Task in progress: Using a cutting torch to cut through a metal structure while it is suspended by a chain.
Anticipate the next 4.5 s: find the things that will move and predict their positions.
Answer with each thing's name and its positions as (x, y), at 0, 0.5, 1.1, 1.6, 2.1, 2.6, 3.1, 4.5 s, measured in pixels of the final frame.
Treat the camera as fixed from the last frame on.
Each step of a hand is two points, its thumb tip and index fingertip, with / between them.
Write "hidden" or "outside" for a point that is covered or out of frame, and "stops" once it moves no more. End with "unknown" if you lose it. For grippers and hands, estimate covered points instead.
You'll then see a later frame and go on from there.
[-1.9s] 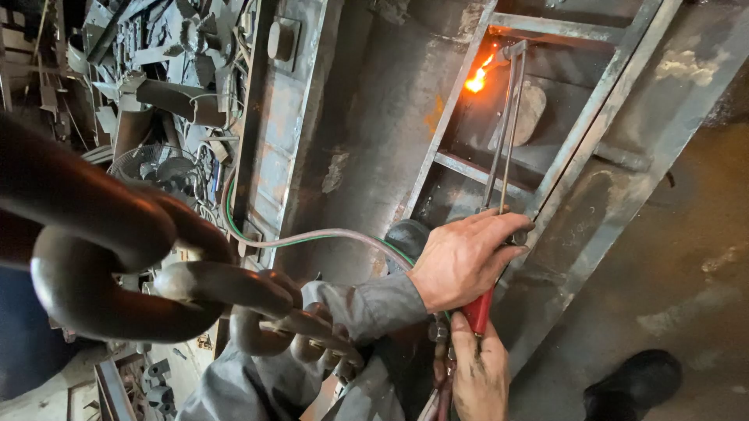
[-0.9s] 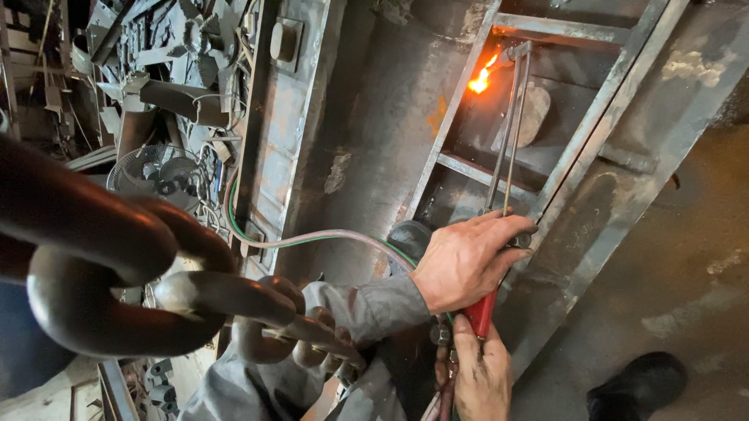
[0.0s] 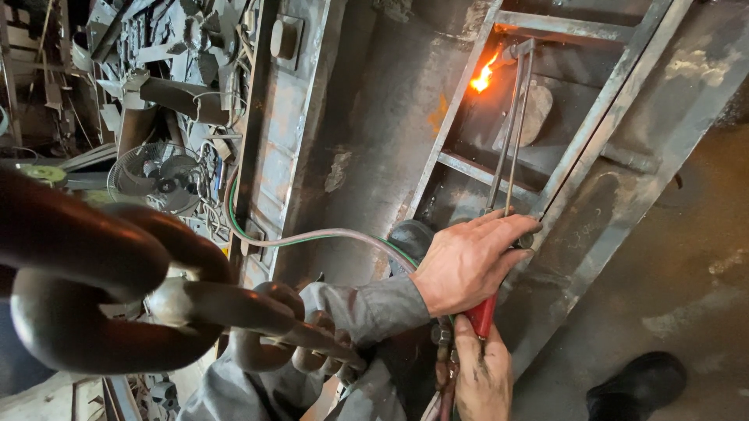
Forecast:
left hand: (526, 256)/(532, 222) (492, 248)/(480, 215) (475, 252)/(485, 237) (474, 250)/(484, 239) (481, 314)/(451, 306) (455, 353)/(446, 316) (456, 355)/(447, 318) (530, 271)/(533, 210)
right hand: (463, 319)/(450, 317) (466, 322)/(457, 317) (467, 322)/(459, 318) (467, 322)/(457, 315) (480, 319)/(460, 317) (484, 320)/(465, 309) stops

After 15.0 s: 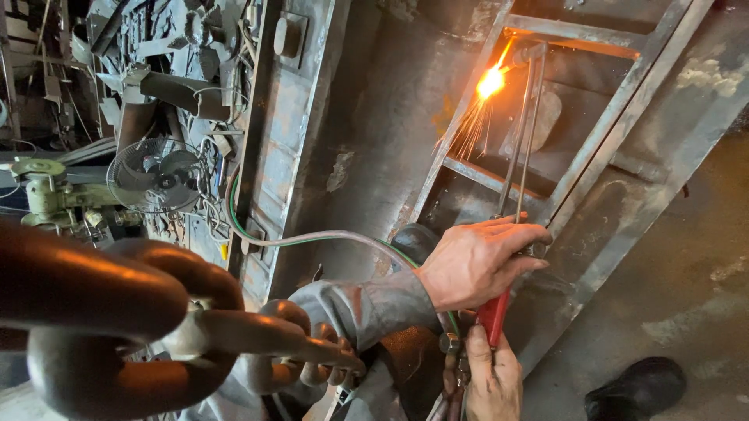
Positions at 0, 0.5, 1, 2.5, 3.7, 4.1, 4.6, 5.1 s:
red-handled cutting torch: (509, 213) (507, 213) (510, 217) (504, 220) (504, 223) stops
left hand: (541, 270)/(543, 235) (538, 270)/(541, 237) (542, 273)/(543, 238) (536, 276)/(538, 242) stops
right hand: (479, 328)/(462, 316) (475, 327)/(459, 319) (478, 330)/(459, 318) (472, 334)/(457, 322) (472, 333)/(452, 327) stops

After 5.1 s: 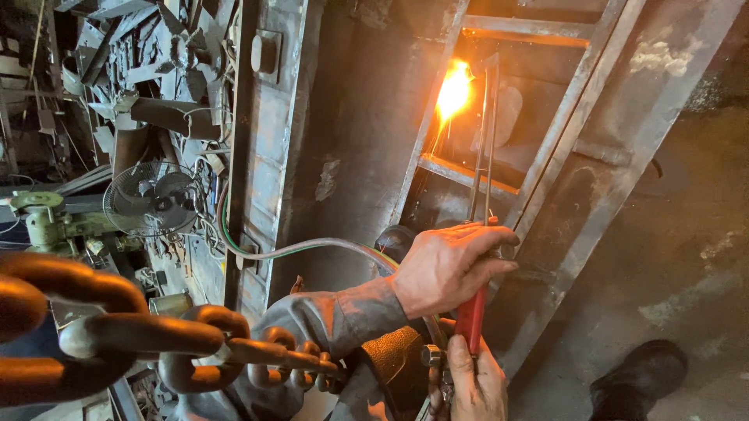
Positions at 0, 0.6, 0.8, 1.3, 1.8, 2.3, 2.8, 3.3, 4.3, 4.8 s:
red-handled cutting torch: (479, 220) (477, 215) (478, 215) (496, 209) (488, 248) (505, 247) (502, 243) (482, 240) (474, 239) (472, 239)
left hand: (509, 271)/(509, 238) (506, 263)/(510, 226) (507, 264)/(512, 225) (528, 269)/(533, 234) (522, 321)/(529, 283) (533, 326)/(547, 290) (525, 319)/(536, 282) (511, 294)/(512, 258) (509, 288)/(507, 252) (507, 286)/(504, 252)
right hand: (458, 333)/(442, 327) (456, 327)/(440, 322) (459, 328)/(442, 321) (468, 328)/(447, 332) (472, 384)/(468, 361) (483, 374)/(484, 347) (488, 379)/(482, 355) (479, 360)/(473, 351) (465, 355)/(453, 345) (458, 354)/(448, 346)

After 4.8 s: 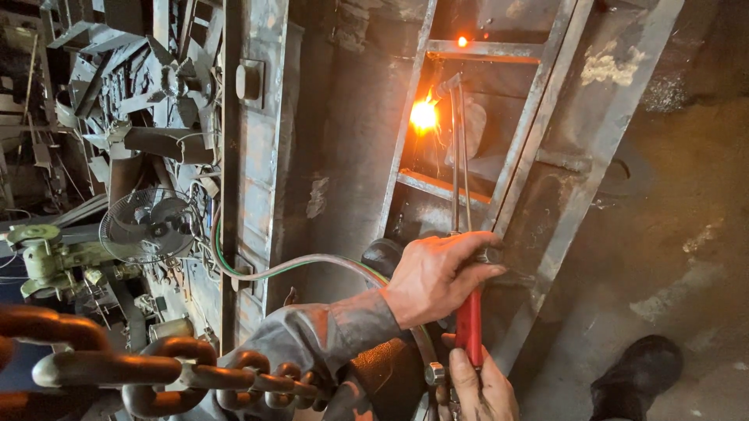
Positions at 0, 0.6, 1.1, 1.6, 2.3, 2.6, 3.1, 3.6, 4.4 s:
red-handled cutting torch: (463, 230) (462, 227) (460, 228) (457, 228) (455, 229) (453, 231) (451, 231) (444, 230) (443, 227)
left hand: (499, 273)/(494, 240) (496, 272)/(493, 239) (495, 271)/(491, 237) (492, 272)/(489, 237) (489, 273)/(487, 243) (488, 274)/(487, 245) (482, 272)/(488, 239) (477, 272)/(480, 239) (471, 270)/(477, 234)
right hand: (457, 347)/(447, 341) (456, 347)/(446, 338) (455, 347)/(445, 336) (455, 346)/(445, 338) (449, 348)/(439, 335) (443, 346)/(434, 334) (441, 342)/(433, 334) (434, 342)/(429, 328) (427, 338)/(424, 325)

